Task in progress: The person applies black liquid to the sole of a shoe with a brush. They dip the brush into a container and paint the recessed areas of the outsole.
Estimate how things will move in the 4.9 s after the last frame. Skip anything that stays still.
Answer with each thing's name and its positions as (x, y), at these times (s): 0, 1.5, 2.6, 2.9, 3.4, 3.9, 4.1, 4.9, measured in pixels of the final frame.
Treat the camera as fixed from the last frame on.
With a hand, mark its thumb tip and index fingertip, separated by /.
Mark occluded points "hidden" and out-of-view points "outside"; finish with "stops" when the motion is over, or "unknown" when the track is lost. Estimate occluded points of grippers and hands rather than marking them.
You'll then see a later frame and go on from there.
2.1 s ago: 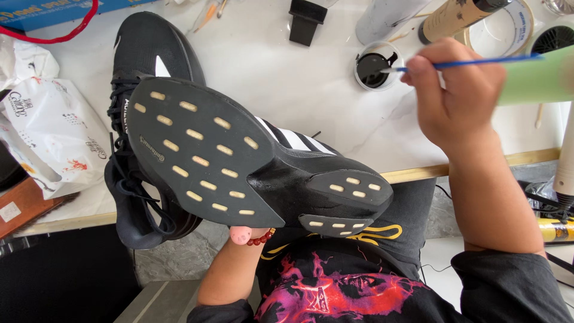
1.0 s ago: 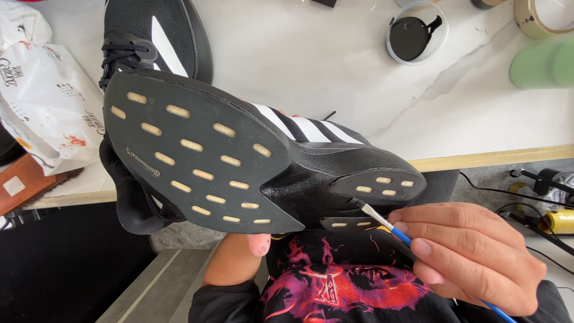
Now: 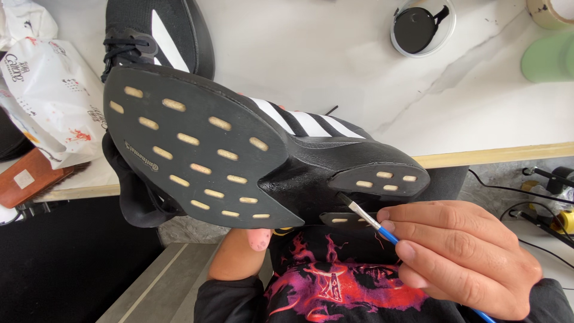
blue-handled paintbrush: (417, 260) (422, 257) (431, 266) (413, 266) (408, 267) (413, 269) (423, 265) (488, 288)
left hand: (254, 194)/(266, 123) (242, 209)/(248, 124) (252, 211)/(252, 116) (249, 213)/(247, 116) (250, 221)/(247, 119) (253, 223)/(246, 115) (255, 227)/(250, 117) (255, 231)/(258, 122)
right hand: (390, 271)/(400, 241) (400, 265)/(409, 235) (411, 289)/(425, 248) (376, 276)/(399, 247) (377, 273)/(401, 248) (382, 279)/(406, 252) (388, 268)/(415, 245) (439, 275)/(453, 242)

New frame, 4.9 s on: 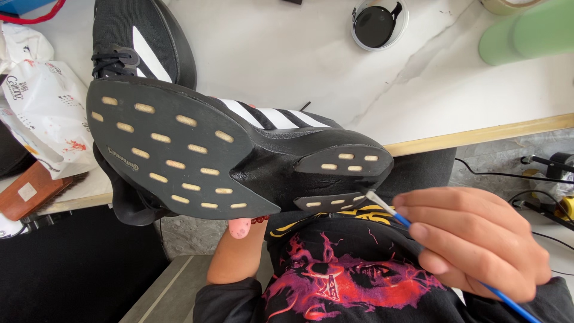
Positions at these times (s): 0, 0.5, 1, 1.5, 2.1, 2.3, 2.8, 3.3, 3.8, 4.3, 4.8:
blue-handled paintbrush: (453, 258) (467, 255) (472, 251) (450, 255) (477, 245) (458, 249) (465, 250) (409, 252) (454, 250) (414, 240) (418, 232)
left hand: (243, 226)/(241, 123) (233, 164)/(241, 118) unknown
right hand: (409, 252)/(419, 218) (403, 230)/(407, 203) (424, 242)/(421, 213) (408, 248)/(407, 215) (431, 227)/(431, 200) (409, 237)/(415, 206) (421, 230)/(424, 205) (357, 227)/(360, 208) (410, 236)/(400, 215) (368, 225)/(356, 204) (362, 213)/(355, 194)

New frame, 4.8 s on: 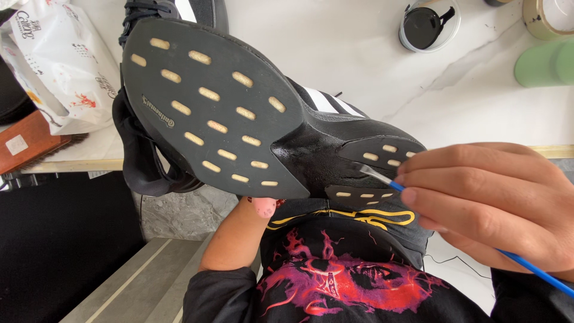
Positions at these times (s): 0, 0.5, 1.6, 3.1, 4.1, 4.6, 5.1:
black running shoe with white stripes: hidden hidden (256, 130) (260, 131) (259, 130) (257, 129) (282, 117)
blue-handled paintbrush: (471, 233) (516, 242) (522, 254) (498, 259) (514, 267) (529, 266) (563, 259)
right hand: (402, 210)/(407, 187) (455, 222)/(457, 203) (457, 220)/(471, 211) (443, 221)/(457, 207) (459, 235)/(470, 218) (457, 226)/(468, 208) (557, 242)/(528, 221)

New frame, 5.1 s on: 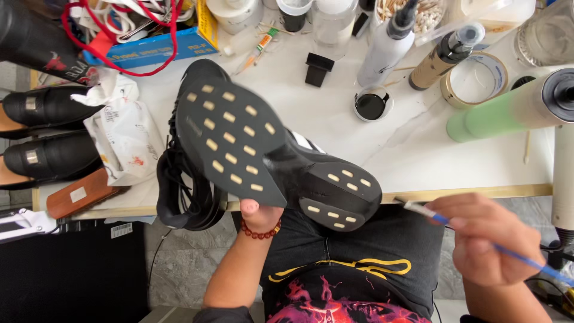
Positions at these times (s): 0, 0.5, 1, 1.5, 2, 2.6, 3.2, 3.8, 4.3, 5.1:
black running shoe with white stripes: (274, 157) (264, 122) (263, 128) (268, 119) (271, 113) (264, 118) (260, 126) (261, 117) (276, 124) (280, 126)
blue-handled paintbrush: (489, 245) (462, 85) (434, 71) (416, 69) (422, 67) (447, 68) (425, 76) (451, 169) (406, 253) (387, 242)
left hand: (251, 204)/(263, 160) (210, 147)/(206, 71) (206, 144)/(210, 71) (212, 130)/(241, 82) (218, 124)/(251, 91) (212, 131)/(226, 82) (205, 133)/(211, 74) (208, 122)/(214, 68) (226, 130)/(231, 99) (225, 129)/(247, 107)
right hand: (480, 230)/(460, 218) (423, 75)/(429, 82) (401, 67)/(409, 72) (390, 70)/(398, 72) (392, 71)/(401, 75) (413, 61)/(413, 74) (401, 71)/(402, 79) (424, 156)/(415, 141) (372, 234)/(378, 224) (354, 225)/(356, 211)

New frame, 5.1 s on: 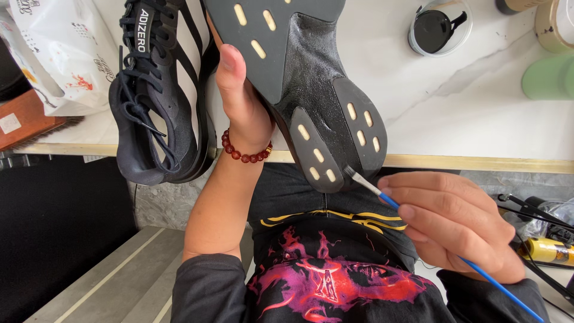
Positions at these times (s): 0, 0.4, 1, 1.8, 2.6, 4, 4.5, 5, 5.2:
black running shoe with white stripes: (300, 65) (299, 67) (297, 72) (295, 76) stops
blue-handled paintbrush: (444, 246) (442, 241) (441, 241) (440, 245) (446, 250) (460, 217) (460, 240) (455, 235) (463, 228)
left hand: (224, 57)/(258, 27) (221, 60)/(258, 28) (218, 62)/(258, 35) (215, 66)/(255, 39) (217, 59)/(260, 41) (222, 58)/(263, 35) (218, 57)/(259, 35) (216, 58)/(251, 30) (217, 57)/(258, 29)
right hand: (395, 214)/(407, 201) (396, 209)/(410, 196) (393, 214)/(409, 199) (400, 228)/(418, 214) (414, 228)/(418, 209) (441, 207)/(442, 188) (426, 215)/(434, 204) (429, 211)/(428, 202) (434, 208)/(434, 196)

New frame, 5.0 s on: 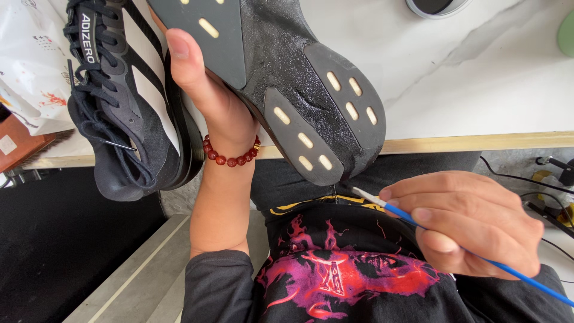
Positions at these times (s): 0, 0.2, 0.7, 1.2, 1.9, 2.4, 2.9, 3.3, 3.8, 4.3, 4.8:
black running shoe with white stripes: (267, 56) (268, 54) (259, 58) (257, 54) (255, 57) (251, 58) (250, 63) (251, 65) (255, 65) stops
blue-handled paintbrush: (462, 247) (473, 239) (450, 248) (442, 255) (497, 243) (488, 256) (499, 233) (496, 233) (494, 240) (470, 251) (478, 245)
left hand: (169, 49)/(211, 4) (168, 48)/(217, 2) (162, 53)/(216, 11) (159, 51)/(212, 13) (159, 55)/(214, 24) (155, 58)/(211, 23) (158, 68)/(209, 28) (157, 69)/(206, 39) (160, 69)/(207, 37) (162, 68)/(213, 24) (160, 69)/(207, 27)
right hand: (429, 216)/(430, 202) (436, 212)/(438, 196) (414, 237)/(436, 212) (409, 249)/(426, 223) (436, 212)/(455, 193) (442, 237)/(446, 209) (449, 212)/(454, 186) (451, 215)/(454, 190) (450, 212)/(459, 192) (432, 215)/(444, 207) (439, 212)/(448, 196)

